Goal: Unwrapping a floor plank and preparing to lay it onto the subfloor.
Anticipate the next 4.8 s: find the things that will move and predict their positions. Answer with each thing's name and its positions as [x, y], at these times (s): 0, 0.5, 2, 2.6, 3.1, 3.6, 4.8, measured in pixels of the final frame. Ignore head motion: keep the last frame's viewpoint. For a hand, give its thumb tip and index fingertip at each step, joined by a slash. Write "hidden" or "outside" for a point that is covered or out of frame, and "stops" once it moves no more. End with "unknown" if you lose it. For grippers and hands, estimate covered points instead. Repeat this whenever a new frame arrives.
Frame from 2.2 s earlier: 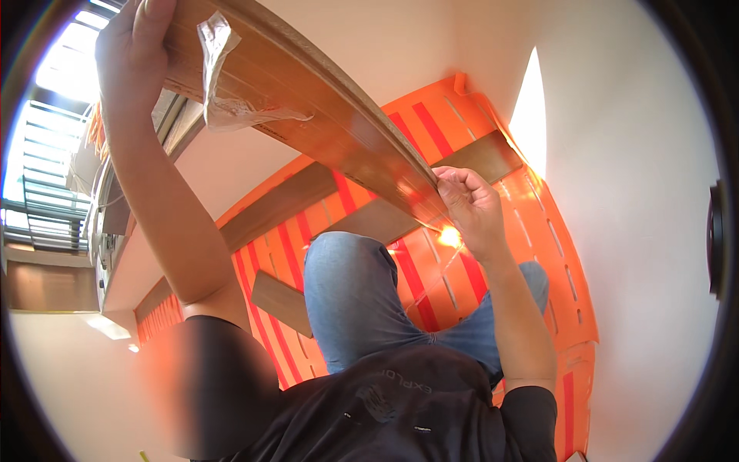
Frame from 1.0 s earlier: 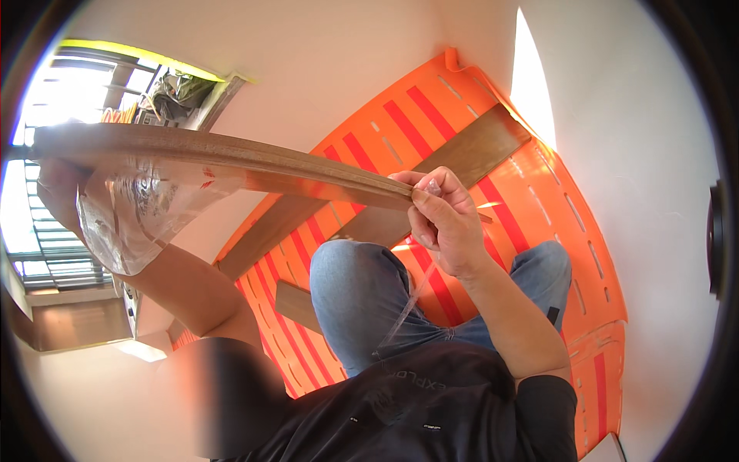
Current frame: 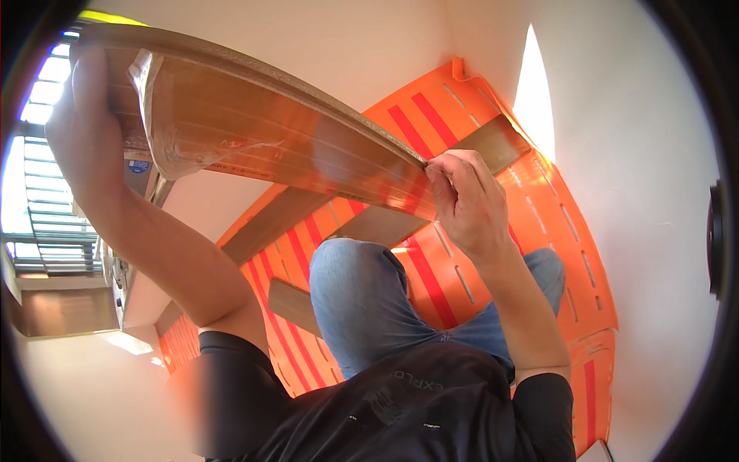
long brown wooden floor plank: [289, 133] [310, 182] [351, 195] [347, 195] [333, 199] [330, 202] [326, 195]
clear plastic wrap with red logo: [179, 133] [105, 195] [100, 196] [91, 198] [78, 212] [81, 219] [73, 218]
thin clear plastic strip: [485, 233] [498, 219] [478, 241] hidden hidden hidden hidden
left hand: [86, 63]/[105, 63] [56, 153]/[59, 141] [85, 159]/[92, 147] [78, 163]/[87, 152] [71, 176]/[78, 165] [81, 181]/[83, 175] [72, 184]/[70, 178]
right hand: [432, 169]/[440, 166] [509, 193]/[501, 197] [486, 214]/[481, 220] stops

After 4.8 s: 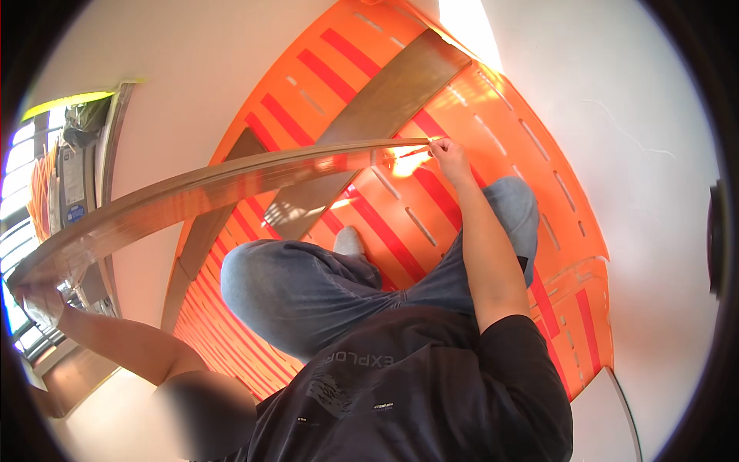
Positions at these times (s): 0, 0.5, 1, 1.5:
long brown wooden floor plank: [231, 181] [229, 179] [213, 192] [225, 188]
clear plastic wrap with red logo: [46, 300] [41, 301] [37, 334] [44, 318]
left hand: [33, 273]/[30, 268] [25, 272]/[21, 270] [27, 289]/[22, 288] unknown

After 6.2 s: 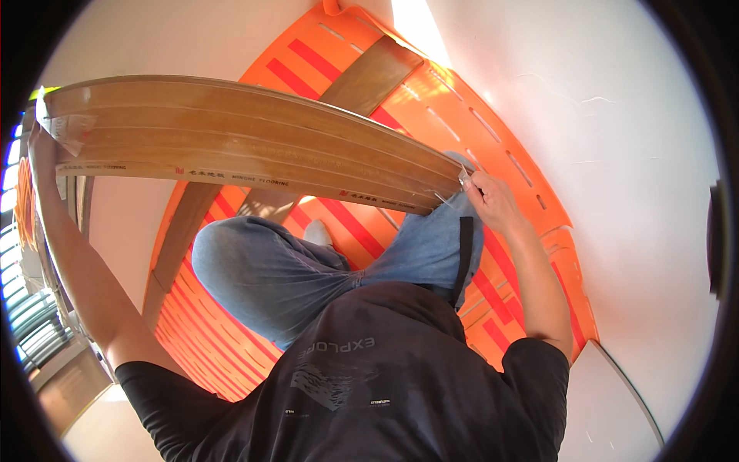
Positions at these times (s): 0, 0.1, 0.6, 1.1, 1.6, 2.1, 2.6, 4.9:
long brown wooden floor plank: [254, 136] [247, 138] [256, 134] [254, 141] [253, 147] [241, 154] [233, 143] [232, 129]
clear plastic wrap with red logo: [67, 132] [58, 139] [77, 125] [73, 141] [70, 156] [52, 173] [45, 153] hidden
thin clear plastic strip: [463, 180] [459, 179] [462, 249] [488, 166] [468, 134] [439, 131] [436, 154] [458, 129]
right hand: [465, 182]/[477, 190] [463, 185]/[476, 194] [470, 258]/[477, 263] [484, 185]/[484, 185] [451, 149]/[451, 143] [443, 155]/[436, 152] [451, 155]/[449, 148] [451, 153]/[459, 156]

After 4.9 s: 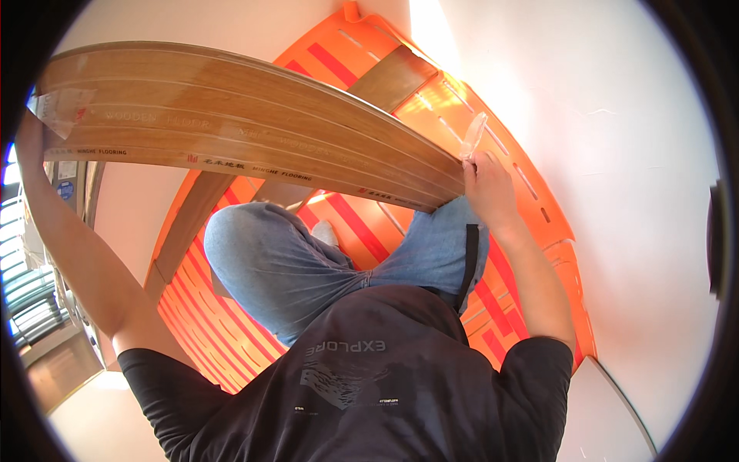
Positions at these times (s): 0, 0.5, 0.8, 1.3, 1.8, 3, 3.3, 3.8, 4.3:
long brown wooden floor plank: [260, 120] [257, 129] [257, 128] [257, 126] [253, 117] [219, 100] [214, 106] [163, 117] [117, 129]
clear plastic wrap with red logo: hidden hidden hidden [65, 120] [70, 120] [87, 103] [88, 103] [81, 92] hidden
thin clear plastic strip: [472, 139] [474, 156] [494, 161] [498, 159] [510, 123] [401, 32] hidden hidden hidden
right hand: [465, 161]/[473, 166] [474, 164]/[468, 174] [492, 168]/[487, 177] [554, 174]/[540, 172] [640, 148]/[629, 142] [462, 20]/[488, 65] unknown

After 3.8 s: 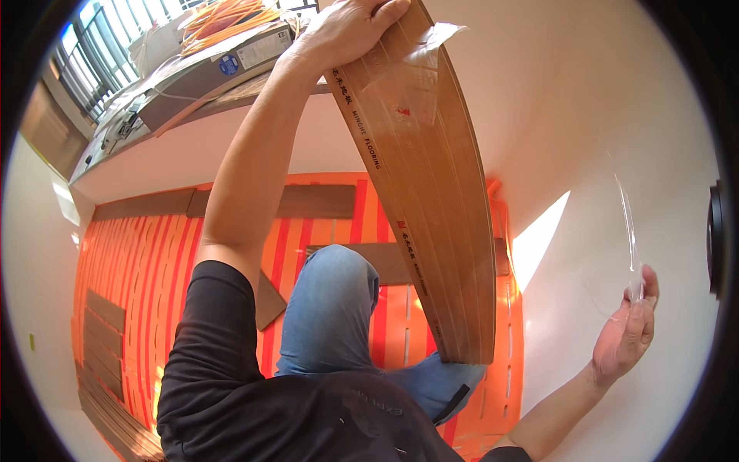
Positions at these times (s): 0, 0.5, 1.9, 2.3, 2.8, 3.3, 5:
long brown wooden floor plank: [430, 179] [433, 163] [486, 171] [468, 184] [444, 220] [431, 239] [433, 288]
clear plastic wrap with red logo: [410, 81] [445, 64] [584, 188] [648, 288] [555, 364] [483, 354] [479, 371]
thin clear plastic strip: [632, 243] [588, 129] hidden hidden hidden hidden hidden
left hand: [400, 3]/[389, 19] outside outside outside unknown
right hand: [646, 300]/[630, 311] [567, 127]/[575, 124] [629, 152]/[621, 190] [680, 280]/[670, 290] [580, 354]/[583, 343] [478, 363]/[486, 359] [547, 284]/[545, 272]

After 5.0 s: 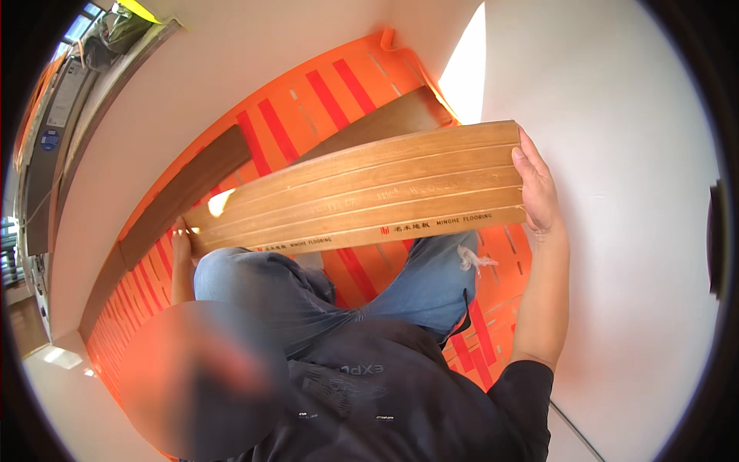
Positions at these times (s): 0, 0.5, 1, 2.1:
long brown wooden floor plank: [369, 191] [509, 172] [231, 144] [370, 142]
left hand: [174, 225]/[180, 230] [294, 220]/[295, 221] [242, 135]/[282, 92] outside

